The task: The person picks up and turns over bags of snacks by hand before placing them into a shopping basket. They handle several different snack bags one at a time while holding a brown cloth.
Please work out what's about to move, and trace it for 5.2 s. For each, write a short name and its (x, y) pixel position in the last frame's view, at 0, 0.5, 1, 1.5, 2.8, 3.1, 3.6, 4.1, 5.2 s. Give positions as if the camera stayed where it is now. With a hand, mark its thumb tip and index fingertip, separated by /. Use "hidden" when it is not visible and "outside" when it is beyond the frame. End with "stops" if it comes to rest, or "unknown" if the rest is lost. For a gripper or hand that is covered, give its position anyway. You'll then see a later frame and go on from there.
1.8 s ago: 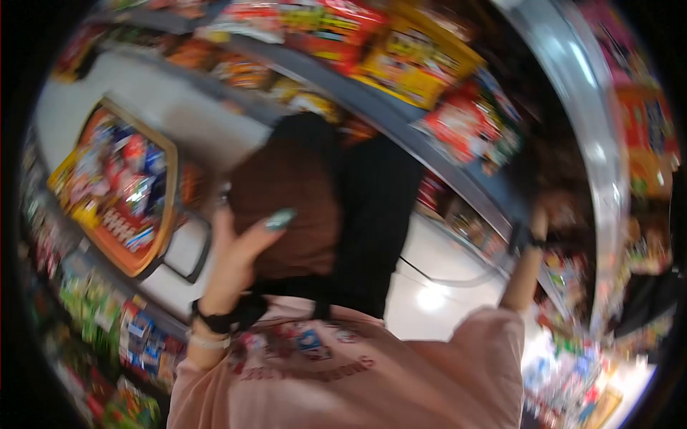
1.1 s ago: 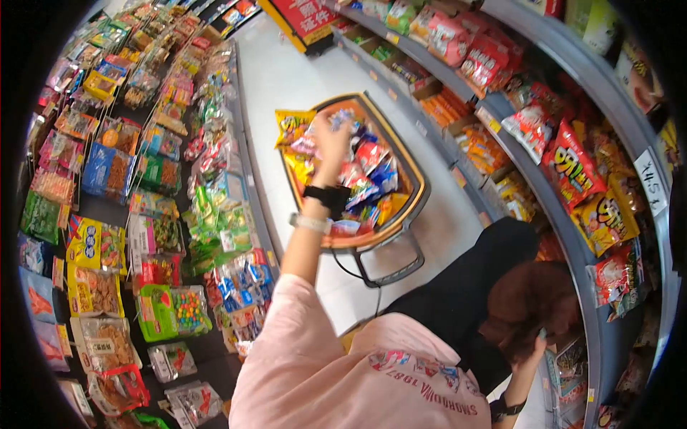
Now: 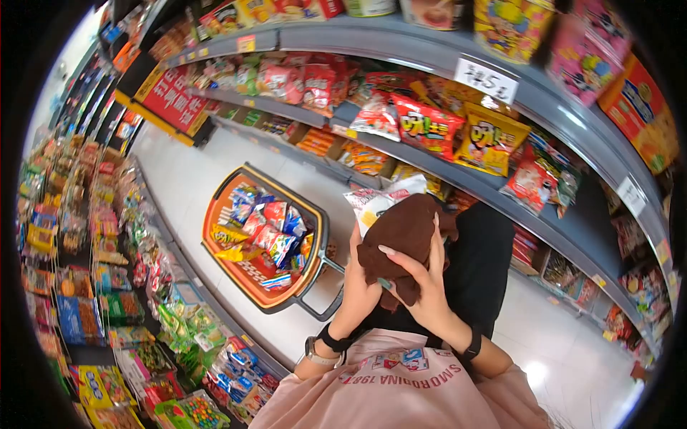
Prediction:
brown cloth: (406, 241) (464, 252) (400, 237) (440, 218) (413, 275) (438, 261) (455, 265) (456, 269) (429, 256)
white snack bag: (378, 204) (399, 246) (398, 277) (466, 266) (629, 248) hidden hidden hidden (624, 249)
yellow potato snack bag: (231, 254) (231, 254) (231, 254) (231, 254) (231, 254) (231, 254) (231, 254) (240, 244) (414, 217)
left hand: (386, 266)/(356, 226) (376, 288)/(364, 244) (364, 301)/(360, 274) (409, 303)/(396, 253) (394, 297)/(382, 257) (433, 300)/(429, 258) (255, 232)/(238, 237) (247, 244)/(231, 246) (414, 258)/(410, 229)
right hand: (395, 282)/(394, 253) (485, 244)/(457, 226) (439, 277)/(426, 259) (457, 309)/(510, 255) (621, 262)/(640, 261) (564, 267)/(578, 235) (477, 286)/(481, 254) (496, 274)/(482, 255) (425, 293)/(434, 266)

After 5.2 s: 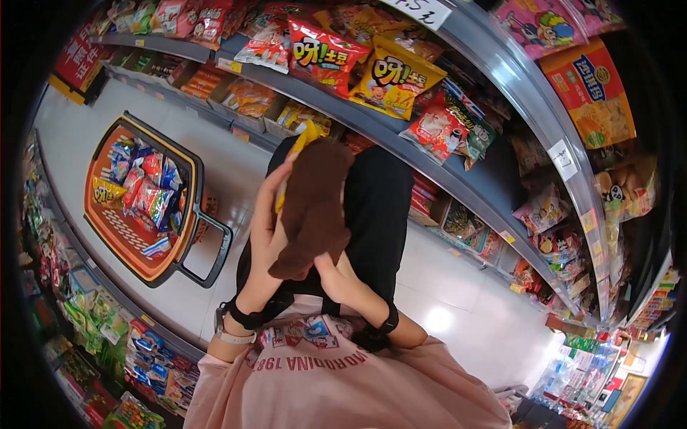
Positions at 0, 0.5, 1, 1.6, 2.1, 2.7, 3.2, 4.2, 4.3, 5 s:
brown cloth: (315, 204) (361, 229) (376, 217) (304, 210) (285, 209) (337, 212) (329, 204) (369, 170) (373, 179) (330, 180)
yellow potato snack bag: (295, 156) (304, 200) (320, 221) (434, 190) hidden hidden hidden hidden hidden hidden
yellow potato snack bag: (107, 191) (107, 191) (107, 191) (107, 191) (107, 191) (107, 191) (107, 191) (308, 244) (288, 248) (322, 257)
left hand: (293, 205)/(289, 169) (274, 202)/(255, 169) (291, 220)/(309, 199) (328, 245)/(317, 195) (299, 233)/(303, 199) (132, 160)/(127, 164) (110, 187)/(98, 191) (289, 248)/(282, 191) (258, 245)/(265, 188) (303, 231)/(304, 207)
right hand: (312, 249)/(321, 215) (379, 224)/(353, 187) (360, 232)/(365, 214) (453, 191)/(460, 177) (473, 126)/(488, 109) (375, 218)/(363, 203) (349, 213)/(344, 201) (392, 192)/(380, 164) (406, 182)/(373, 165) (339, 207)/(337, 190)

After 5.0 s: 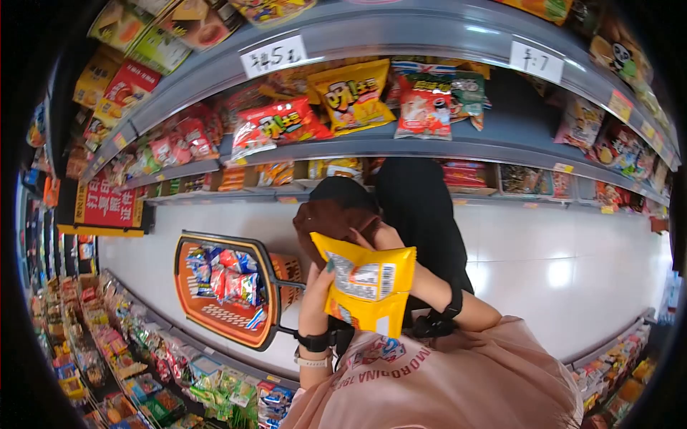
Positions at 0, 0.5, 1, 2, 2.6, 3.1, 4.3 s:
brown cloth: (335, 223) (376, 236) (331, 246) (387, 260) (393, 244) (289, 282) (316, 244)
yellow potato snack bag: (365, 284) (343, 254) (424, 173) hidden hidden hidden hidden
red snack bag: hidden (254, 319) (254, 319) (254, 319) (253, 308) hidden (340, 267)
left hand: (335, 272)/(333, 250) (322, 256)/(326, 245) (313, 259)/(310, 244) (296, 284)/(296, 279) (249, 307)/(245, 308) (322, 297)/(301, 277) (320, 265)/(307, 248)
right hand: (352, 241)/(347, 226) (410, 229)/(389, 210) (445, 192)/(447, 173) (368, 246)/(361, 238) (406, 216)/(379, 214) (310, 275)/(294, 236) (385, 226)/(364, 222)

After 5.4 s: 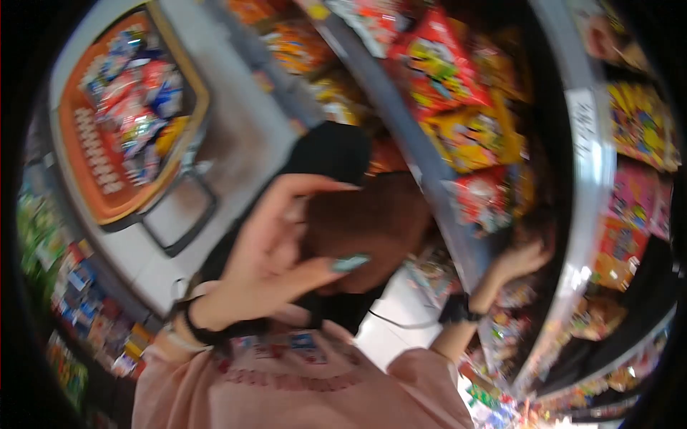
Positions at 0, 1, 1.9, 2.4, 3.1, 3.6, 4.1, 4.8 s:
brown cloth: (360, 231) (369, 251) (417, 223) (415, 254) (382, 238) (365, 247) (346, 226) (331, 219)
red snack bag: (134, 123) (144, 120) (349, 316) (332, 269) (391, 274) (516, 231) hidden hidden
left hand: (343, 266)/(339, 184) (141, 116)/(133, 121) (370, 333)/(387, 284) (352, 267)/(354, 242) (408, 281)/(391, 213) (360, 267)/(366, 208) (348, 252)/(341, 188) (342, 249)/(331, 178)
right hand: (540, 236)/(553, 232) (403, 293)/(385, 263) (449, 240)/(409, 204) (387, 277)/(361, 247) (408, 284)/(418, 253) (526, 243)/(522, 228) (533, 213)/(553, 203) (534, 182)/(544, 173)

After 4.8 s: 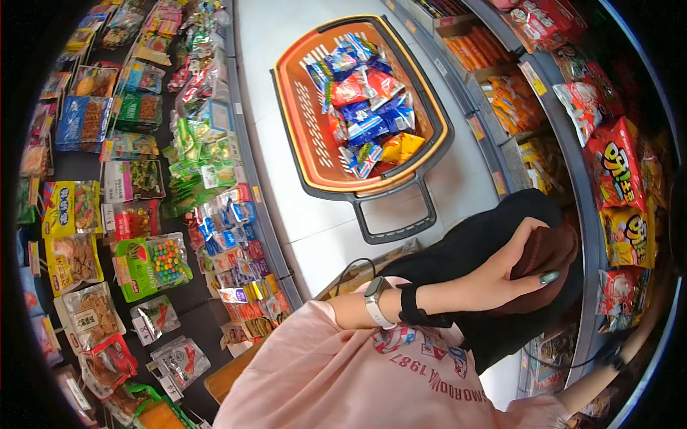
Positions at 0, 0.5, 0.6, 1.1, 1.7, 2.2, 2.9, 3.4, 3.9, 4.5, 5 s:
brown cloth: (542, 263) (549, 273) (546, 284) (533, 297) (518, 310) (540, 305) (552, 306) (551, 307) (570, 269) (545, 262) (551, 240)
red snack bag: (349, 90) (349, 90) (349, 90) (349, 90) (351, 111) (380, 77) (511, 252) (504, 277) (547, 307) hidden hidden
left hand: (540, 285)/(552, 235) (541, 198)/(557, 173) (461, 98)/(467, 82) (360, 87)/(340, 71) (346, 117)/(354, 90) (396, 84)/(391, 64) (505, 291)/(514, 255) (487, 301)/(507, 264) (549, 310)/(561, 251) (533, 274)/(544, 227) (542, 306)/(564, 232)
right hand: (656, 292)/(665, 285) (575, 308)/(562, 273) (572, 310)/(559, 276) unknown

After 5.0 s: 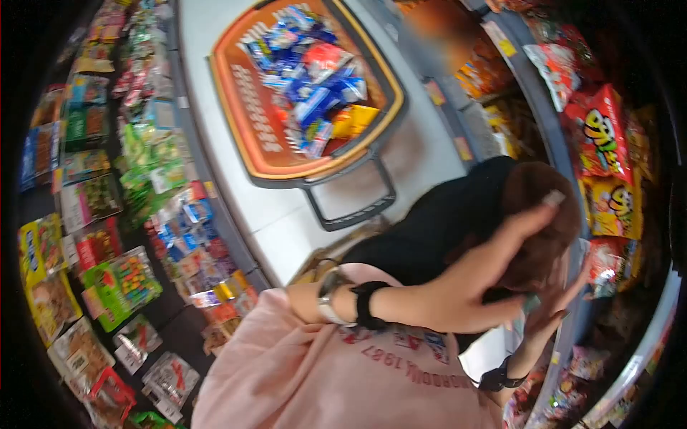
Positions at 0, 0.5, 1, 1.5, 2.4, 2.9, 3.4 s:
brown cloth: (537, 225) (496, 244) (490, 274) (483, 236) (501, 291) (526, 265) (467, 246)
blue snack bag: (313, 104) (303, 93) (295, 83) (340, 140) (480, 230) (487, 318) (495, 312)
left hand: (528, 302)/(553, 217) (338, 71)/(312, 62) (309, 83)/(288, 73) (317, 124)/(339, 101) (434, 238)/(458, 197) (504, 265)/(504, 190) (462, 255)/(457, 203)
right hand: (573, 304)/(592, 255) (527, 281)/(514, 256) (522, 295)/(509, 271) (477, 297)/(473, 260) (540, 288)/(532, 243) (508, 354)/(510, 281) (525, 335)/(520, 283)

